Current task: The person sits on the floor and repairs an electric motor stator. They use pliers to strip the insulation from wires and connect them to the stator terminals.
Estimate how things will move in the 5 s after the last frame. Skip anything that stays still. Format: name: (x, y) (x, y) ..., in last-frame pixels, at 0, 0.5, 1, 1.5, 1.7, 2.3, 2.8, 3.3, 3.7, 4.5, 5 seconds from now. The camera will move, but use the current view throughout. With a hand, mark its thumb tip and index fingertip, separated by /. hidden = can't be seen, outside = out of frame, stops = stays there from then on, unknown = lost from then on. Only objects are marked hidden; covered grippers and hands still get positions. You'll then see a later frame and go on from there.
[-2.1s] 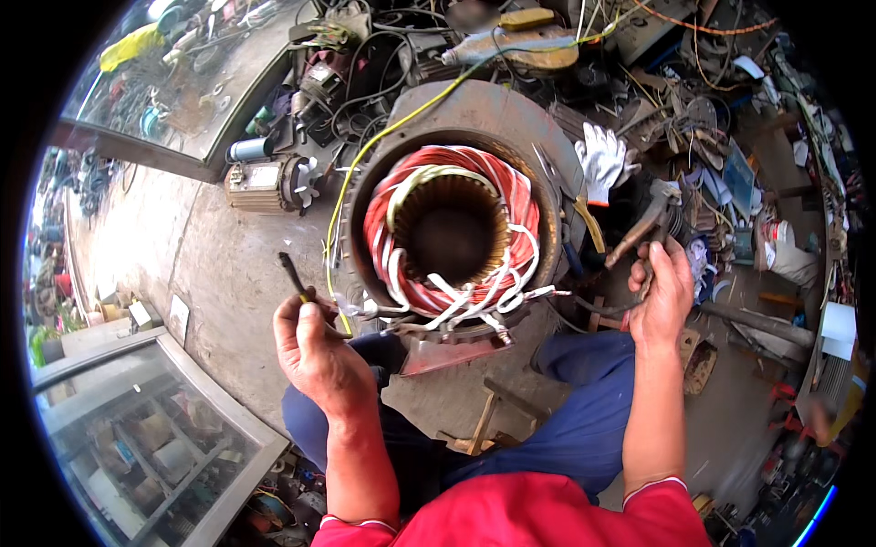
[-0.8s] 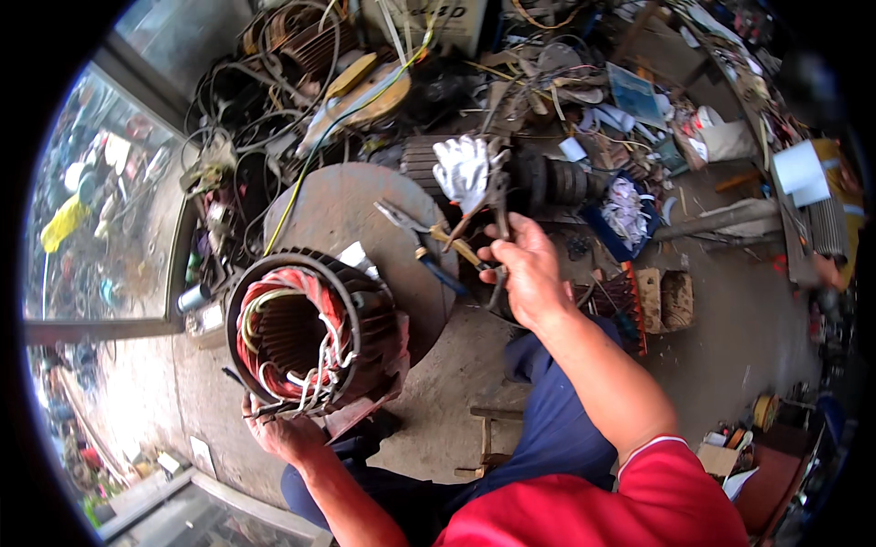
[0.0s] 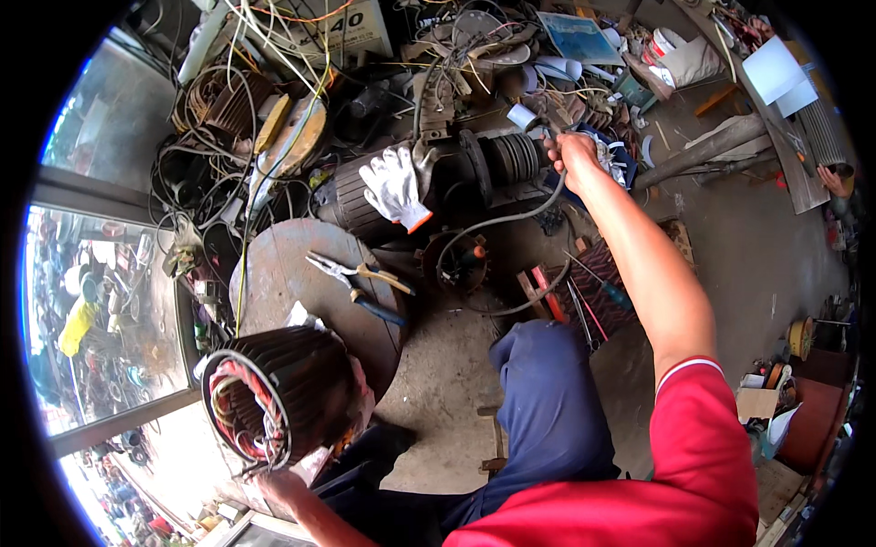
metal welding clamp with grey cable: (552, 141) (525, 140) hidden hidden hidden hidden hidden hidden hidden hidden hidden
left hand: (269, 467)/(258, 462) (264, 484)/(259, 479) (250, 467)/(252, 462) (138, 406)/(135, 400) unknown
right hand: (558, 138)/(550, 138) (528, 133)/(523, 134) (528, 186)/(536, 174) (580, 263)/(578, 248) (578, 291)/(575, 268) (545, 365)/(542, 345) (438, 409)/(426, 400) (408, 437)/(408, 433) (405, 436)/(399, 428) stops

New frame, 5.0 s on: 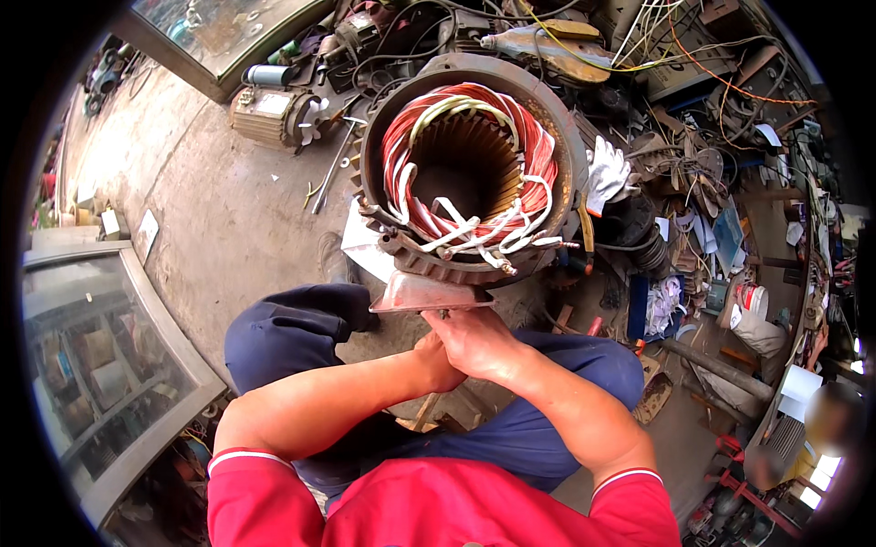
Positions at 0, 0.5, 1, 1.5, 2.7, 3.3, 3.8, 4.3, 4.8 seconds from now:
left hand: (465, 366)/(476, 353) (459, 364)/(470, 351) (450, 366)/(461, 353) (429, 367)/(438, 347) (474, 369)/(489, 354) (476, 401)/(480, 388) (488, 388)/(487, 376) (465, 380)/(469, 368) (462, 377)/(464, 370)
right hand: (444, 332)/(439, 322) (434, 332)/(431, 321) (417, 335)/(419, 328) (403, 337)/(407, 331) (445, 337)/(432, 319) (461, 330)/(452, 308) (475, 325)/(471, 304) (475, 322)/(473, 312) (479, 336)/(474, 314)

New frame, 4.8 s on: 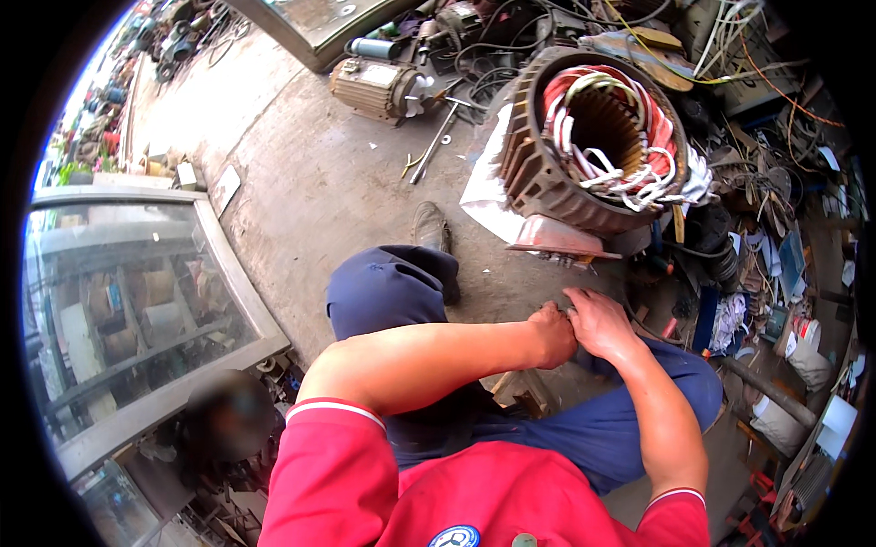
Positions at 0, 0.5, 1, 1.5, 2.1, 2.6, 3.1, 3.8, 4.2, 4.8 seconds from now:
yellow insulation sleeve: (408, 165) (408, 165) (408, 165) (416, 162) (366, 166) (580, 387) (560, 441) (552, 393) (543, 390) (534, 403)
yellow insulation sleeve: (416, 160) (416, 160) (416, 160) (420, 157) (355, 144) (597, 369) (665, 450) (649, 404) (610, 404) (601, 414)
left hand: (548, 354)/(550, 348) (548, 418)/(551, 398) (401, 188)/(400, 189) (410, 171)/(409, 169) (362, 180)/(368, 180) (568, 403)/(572, 390) (565, 451)/(577, 433) (604, 394)/(594, 391) (592, 398)/(589, 392) (584, 407)/(574, 400)
right hand: (573, 313)/(570, 292) (556, 318)/(553, 295) (550, 328)/(542, 304) (549, 335)/(545, 309) (542, 330)/(535, 303) (555, 415)/(591, 381) (662, 445)/(665, 439) (656, 397)/(656, 387) (602, 406)/(596, 398) (599, 410)/(600, 400)

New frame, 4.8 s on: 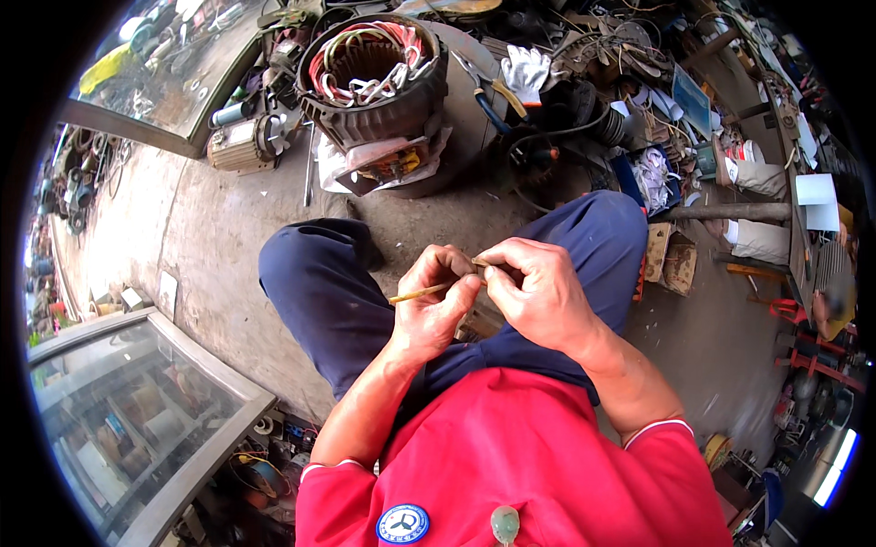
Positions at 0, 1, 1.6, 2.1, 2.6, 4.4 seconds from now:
yellow insulation sleeve: (419, 293) (396, 301) (382, 309) (375, 319) (382, 328) (421, 343)
yellow insulation sleeve: (480, 267) (470, 278) (473, 294) (472, 297) (467, 292) (478, 294)
left hand: (477, 278)/(464, 277) (450, 279)/(448, 269) (456, 321)/(459, 287) (449, 318)/(456, 302) (450, 298)/(457, 292) (459, 296)/(452, 289)
right hand: (489, 272)/(485, 263) (481, 290)/(483, 272) (488, 292)/(487, 278) (476, 307)/(473, 281) (477, 297)/(474, 280) (479, 301)/(489, 289)

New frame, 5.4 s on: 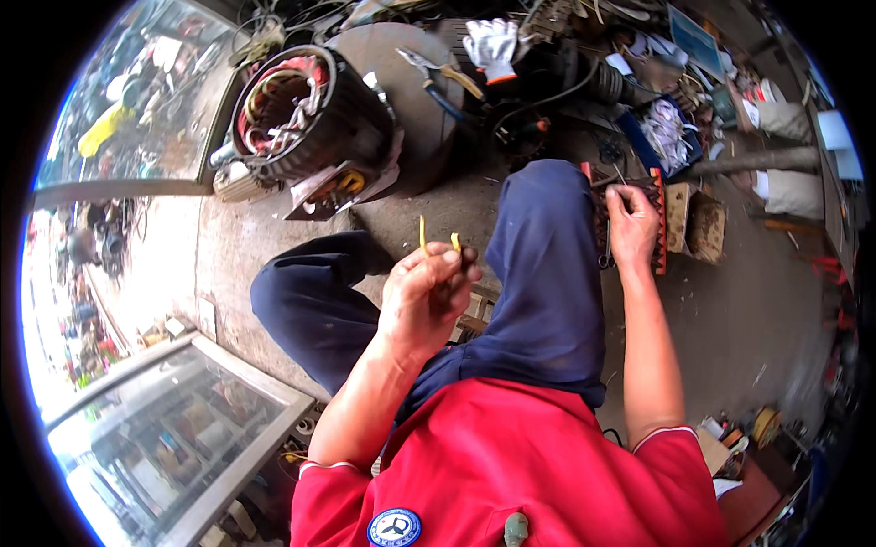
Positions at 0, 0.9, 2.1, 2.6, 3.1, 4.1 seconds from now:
yellow insulation sleeve: (423, 235) (401, 244) (338, 261) (335, 267) (360, 278) (423, 290)
yellow insulation sleeve: (456, 242) (434, 240) (398, 256) (397, 261) (407, 271) (461, 283)
long steel scissors: (608, 243) (644, 242) (430, 355) (429, 361) (428, 358) (395, 278)
left hand: (447, 262)/(458, 261) (417, 257)/(441, 257) (365, 285)/(381, 274) (367, 289)/(380, 283) (380, 294)/(390, 301) (450, 310)/(447, 296)
right hand: (606, 196)/(607, 196) (654, 222)/(651, 227) (502, 446)/(487, 401) (498, 442)/(484, 400) (504, 439)/(489, 406) (460, 276)/(469, 249)

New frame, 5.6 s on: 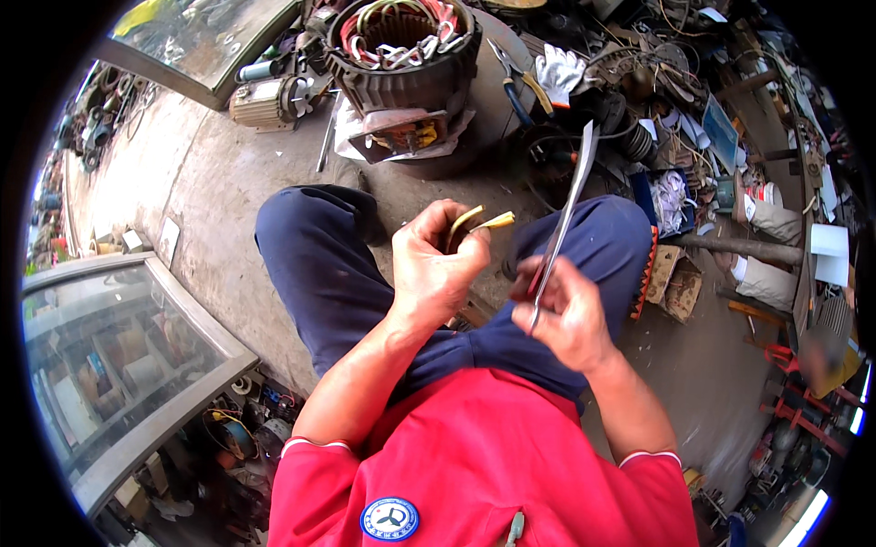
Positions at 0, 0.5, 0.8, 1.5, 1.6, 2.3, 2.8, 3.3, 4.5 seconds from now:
yellow insulation sleeve: (463, 220) (462, 214) (464, 213) (448, 203) (454, 194) hidden hidden hidden hidden
yellow insulation sleeve: (497, 222) (498, 216) (498, 218) (503, 201) (512, 182) (499, 108) stops
long steel scissors: (563, 226) (507, 287) (507, 292) (516, 266) (520, 252) (525, 171) (520, 155) stops
left hand: (485, 231)/(480, 228) (482, 224)/(478, 221) (482, 228)/(479, 225) (452, 214)/(453, 211) (455, 203)/(459, 204) (491, 127)/(492, 128) (478, 128)/(478, 131) (470, 127)/(464, 128) (475, 127)/(470, 126)
right hand: (512, 314)/(523, 271) (504, 363)/(509, 325) (505, 367)/(507, 334) (510, 339)/(514, 324) (511, 320)/(515, 308) (541, 222)/(547, 221) (538, 187)/(547, 195) (531, 178)/(538, 186) (529, 179)/(537, 189)

